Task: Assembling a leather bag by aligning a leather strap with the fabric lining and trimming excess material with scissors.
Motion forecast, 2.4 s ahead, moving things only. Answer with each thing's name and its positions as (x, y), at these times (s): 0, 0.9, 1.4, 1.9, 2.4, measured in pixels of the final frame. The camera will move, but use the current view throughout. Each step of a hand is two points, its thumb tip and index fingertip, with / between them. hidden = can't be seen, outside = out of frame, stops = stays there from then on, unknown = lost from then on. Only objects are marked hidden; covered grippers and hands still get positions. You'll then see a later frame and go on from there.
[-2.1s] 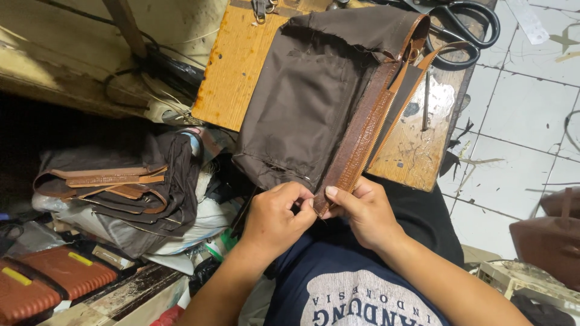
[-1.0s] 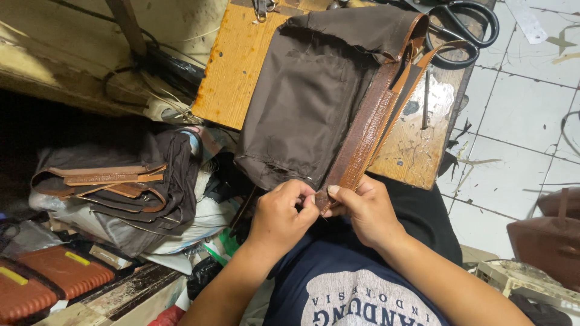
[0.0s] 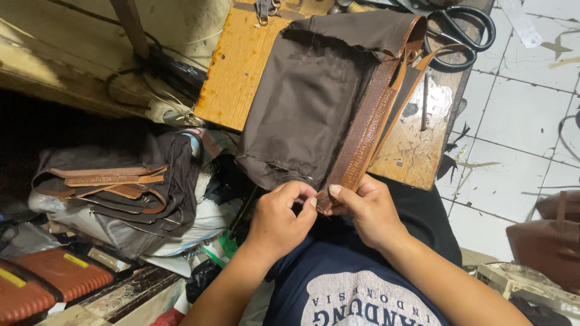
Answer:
left hand: (311, 198)/(313, 195) (312, 192)/(311, 192) (306, 189)/(307, 186) (330, 217)/(315, 184) (292, 186)/(298, 173)
right hand: (329, 187)/(329, 186) (329, 188)/(330, 187) (335, 199)/(330, 192) (331, 201)/(323, 183) (324, 163)/(314, 155)

